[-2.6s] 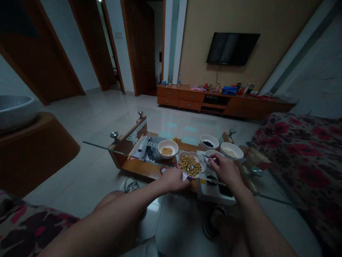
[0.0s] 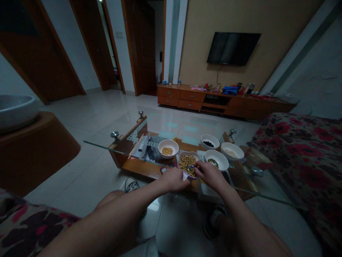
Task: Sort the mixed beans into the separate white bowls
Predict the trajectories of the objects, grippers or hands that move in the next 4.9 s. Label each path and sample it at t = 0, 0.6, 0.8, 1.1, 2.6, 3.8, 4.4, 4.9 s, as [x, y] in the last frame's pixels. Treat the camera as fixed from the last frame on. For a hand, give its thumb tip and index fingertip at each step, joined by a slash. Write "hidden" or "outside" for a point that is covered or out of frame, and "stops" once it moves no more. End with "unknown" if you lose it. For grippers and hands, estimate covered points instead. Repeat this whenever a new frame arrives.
small metal spoon: [193, 167] [195, 165] [195, 165] [199, 165] [222, 163] [193, 167] [200, 166] [200, 165]
right hand: [196, 169]/[195, 169] [198, 167]/[197, 166] [199, 167]/[198, 165] [203, 166]/[201, 165] [224, 164]/[221, 163] [196, 169]/[195, 169] [203, 167]/[202, 168] [205, 166]/[204, 168]

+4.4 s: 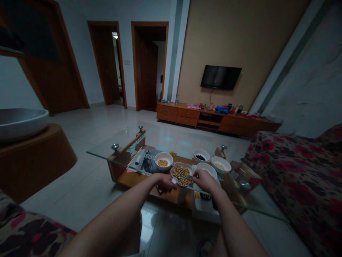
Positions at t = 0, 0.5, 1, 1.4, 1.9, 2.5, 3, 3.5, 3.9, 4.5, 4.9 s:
small metal spoon: [191, 177] [191, 176] [190, 176] [188, 176] [188, 177] [187, 177] [187, 177] [198, 168] [206, 166] [195, 172] [191, 176]
right hand: [194, 178]/[193, 179] [195, 177]/[195, 178] [192, 178]/[192, 178] [191, 178]/[190, 178] [190, 178]/[190, 178] [190, 178]/[189, 178] [190, 178]/[189, 178] [200, 169]/[197, 168] [207, 169]/[206, 167] [197, 173]/[196, 174] [194, 177]/[193, 178]

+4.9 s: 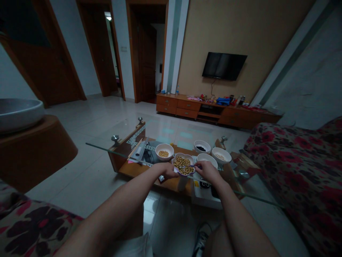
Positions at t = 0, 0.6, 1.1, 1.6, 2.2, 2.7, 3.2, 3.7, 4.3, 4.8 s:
small metal spoon: [192, 166] [191, 167] [191, 167] [191, 166] [192, 166] [181, 157] [182, 155] [190, 166] stops
right hand: [195, 167]/[194, 168] [194, 168]/[193, 168] [194, 167]/[193, 168] [194, 166]/[193, 167] [194, 167]/[193, 168] [182, 158]/[180, 156] [183, 156]/[182, 154] [193, 167]/[192, 168] [190, 168]/[189, 167] [190, 167]/[189, 167]

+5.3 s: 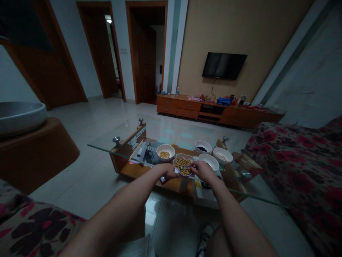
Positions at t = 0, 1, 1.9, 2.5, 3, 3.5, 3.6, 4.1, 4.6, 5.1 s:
small metal spoon: [189, 167] [189, 167] [189, 167] [187, 164] [173, 153] [188, 164] [189, 166] stops
right hand: [191, 168]/[190, 167] [191, 168]/[190, 168] [191, 168]/[190, 167] [189, 164]/[187, 162] [176, 155]/[175, 153] [190, 165]/[189, 163] [192, 167]/[191, 166] [191, 168]/[190, 167] stops

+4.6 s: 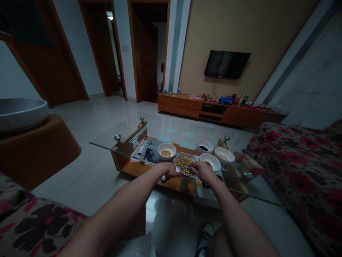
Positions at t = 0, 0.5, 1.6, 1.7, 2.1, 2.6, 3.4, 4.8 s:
small metal spoon: [188, 166] [188, 167] [214, 158] [212, 158] [194, 166] [189, 167] [188, 167] [204, 159]
right hand: [191, 168]/[189, 167] [190, 168]/[189, 167] [214, 159]/[215, 159] [213, 159]/[213, 159] [196, 166]/[195, 167] [192, 168]/[190, 168] [192, 169]/[189, 168] [205, 160]/[204, 159]

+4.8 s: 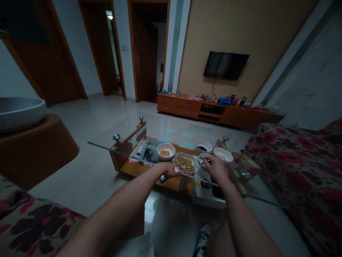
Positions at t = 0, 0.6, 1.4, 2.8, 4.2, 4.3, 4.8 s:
small metal spoon: [203, 159] [193, 166] [193, 166] [181, 156] [192, 166] stops
right hand: [204, 160]/[203, 160] [197, 167]/[195, 168] [195, 167]/[194, 167] [184, 158]/[182, 155] [195, 167]/[194, 167] stops

